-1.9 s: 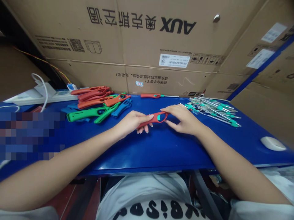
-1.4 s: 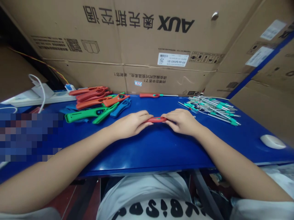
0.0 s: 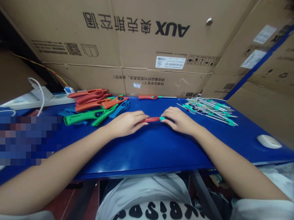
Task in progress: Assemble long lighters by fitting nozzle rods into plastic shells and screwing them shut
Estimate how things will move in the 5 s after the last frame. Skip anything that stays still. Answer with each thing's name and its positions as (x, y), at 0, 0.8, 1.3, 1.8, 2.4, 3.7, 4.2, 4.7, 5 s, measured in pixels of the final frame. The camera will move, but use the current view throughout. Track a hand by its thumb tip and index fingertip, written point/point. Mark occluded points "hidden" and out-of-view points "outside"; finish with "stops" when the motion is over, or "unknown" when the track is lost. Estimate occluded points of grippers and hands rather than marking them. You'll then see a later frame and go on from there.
red long lighter: (154, 119) (154, 123) (154, 124) (154, 125) (157, 126) (158, 131) (162, 130) (162, 130) (164, 130)
purple-handled screwdriver: (190, 111) (190, 111) (190, 111) (190, 111) (184, 108) (144, 109) (145, 109) (144, 111) (149, 106)
left hand: (147, 123)/(149, 120) (149, 127)/(149, 126) (149, 129)/(150, 126) (149, 130)/(150, 126) (147, 130)/(149, 122) (153, 135)/(159, 131) stops
right hand: (162, 121)/(162, 120) (161, 124)/(160, 125) (162, 124)/(160, 125) (160, 126)/(158, 126) (178, 113)/(179, 109) (140, 110)/(140, 110) (145, 107)/(144, 107) (145, 110)/(143, 109) (151, 103)/(150, 104)

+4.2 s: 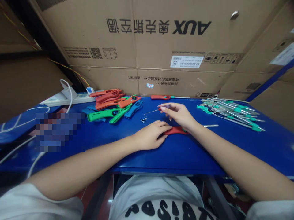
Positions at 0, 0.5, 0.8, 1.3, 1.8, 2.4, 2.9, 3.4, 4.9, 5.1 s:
purple-handled screwdriver: (162, 109) (161, 110) (166, 106) (180, 104) (181, 106) (181, 107) (177, 104) (178, 105) (175, 111) (174, 112)
tiny screw: hidden hidden (149, 113) (162, 115) (163, 118) (164, 122) (166, 124) (166, 124) hidden hidden
left hand: (167, 135)/(175, 131) (167, 136)/(175, 130) (168, 136)/(175, 129) (166, 119)/(164, 115) (166, 121)/(165, 121) (165, 124)/(165, 124) (169, 126)/(167, 128) (171, 127)/(166, 127) (167, 136)/(170, 126) (167, 136)/(170, 128)
right hand: (160, 107)/(159, 106) (160, 109)/(158, 108) (167, 103)/(165, 104) (181, 97)/(179, 103) (182, 97)/(180, 104) (179, 98)/(179, 105) (168, 108)/(167, 96) (175, 105)/(173, 89) (168, 114)/(167, 101) (168, 115)/(166, 101)

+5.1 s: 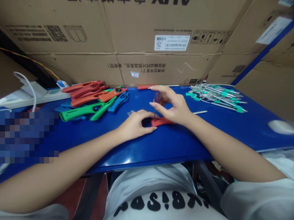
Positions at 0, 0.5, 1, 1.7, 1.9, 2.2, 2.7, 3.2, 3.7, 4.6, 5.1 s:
right hand: (152, 106)/(149, 90) (152, 107)/(148, 89) (153, 106)/(146, 92) (152, 104)/(149, 94) (156, 100)/(146, 93) (158, 101)/(147, 95) (154, 106)/(146, 94) (154, 104)/(148, 98) (156, 102)/(147, 95) (154, 103)/(151, 97) (154, 103)/(150, 101)

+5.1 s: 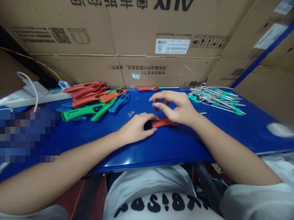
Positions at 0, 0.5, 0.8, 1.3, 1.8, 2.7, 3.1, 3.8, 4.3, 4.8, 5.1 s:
red long lighter: (166, 123) (167, 122) (166, 121) (164, 122) (171, 123) (159, 99) (155, 93) (153, 91) stops
left hand: (155, 129)/(159, 123) (157, 128)/(160, 122) (158, 129)/(162, 121) (159, 129)/(159, 124) (156, 127)/(161, 120) (143, 102)/(147, 97) (141, 96)/(144, 92) (142, 95)/(142, 89) (143, 95)/(142, 90) (120, 96)/(115, 92) (114, 98)/(108, 98)
right hand: (154, 104)/(150, 103) (157, 103)/(146, 100) (156, 106)/(152, 107) (155, 106)/(151, 106) (157, 103)/(151, 100) (192, 81)/(191, 81) (194, 84)/(192, 84) (190, 89)/(187, 88) (187, 102)/(184, 100) (186, 93)/(185, 94) (185, 92)/(184, 94)

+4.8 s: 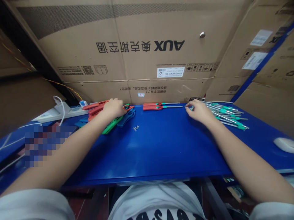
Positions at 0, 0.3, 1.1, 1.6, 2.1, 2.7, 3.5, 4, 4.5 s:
orange lighter shell half: (125, 108) (122, 110) (161, 129) (160, 130) (161, 131) (161, 130) (163, 129) stops
orange lighter shell half: hidden hidden (161, 131) (160, 132) (161, 134) (167, 142) (165, 138) stops
metal nozzle rod with teal collar and wires: hidden hidden hidden hidden hidden hidden hidden (223, 119) (189, 117)
left hand: (128, 112)/(123, 109) (122, 114)/(117, 113) (156, 135)/(158, 128) (156, 133)/(157, 129) (156, 137)/(158, 129) (153, 133)/(156, 126) (157, 142)/(156, 138) (156, 141)/(156, 137) (157, 138)/(154, 131)
right hand: (186, 108)/(186, 109) (185, 108)/(184, 109) (170, 134)/(173, 131) (171, 137)/(173, 132) (172, 139)/(177, 134) (172, 139)/(181, 138) (220, 121)/(217, 120) (212, 114)/(213, 113) (180, 120)/(183, 115)

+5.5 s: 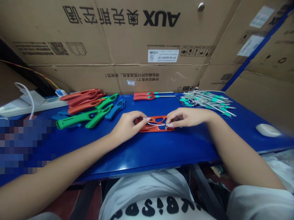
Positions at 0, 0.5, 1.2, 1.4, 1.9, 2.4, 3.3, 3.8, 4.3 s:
metal nozzle rod with teal collar and wires: (170, 125) (172, 118) (176, 128) (176, 128) (175, 129) (175, 130) (172, 132) stops
left hand: (150, 119)/(148, 122) (153, 123)/(153, 126) (154, 126)/(157, 124) (154, 126)/(157, 126) (155, 126)/(156, 125) (153, 128)/(156, 127) (151, 129)/(155, 128) (153, 129)/(153, 131) (150, 134)/(152, 134)
right hand: (169, 128)/(167, 130) (172, 120)/(171, 119) (177, 129)/(172, 129) (177, 129)/(172, 129) (177, 129)/(172, 131) (175, 130)/(171, 130) (165, 135)/(162, 129) (162, 135)/(164, 133) (163, 135)/(164, 134)

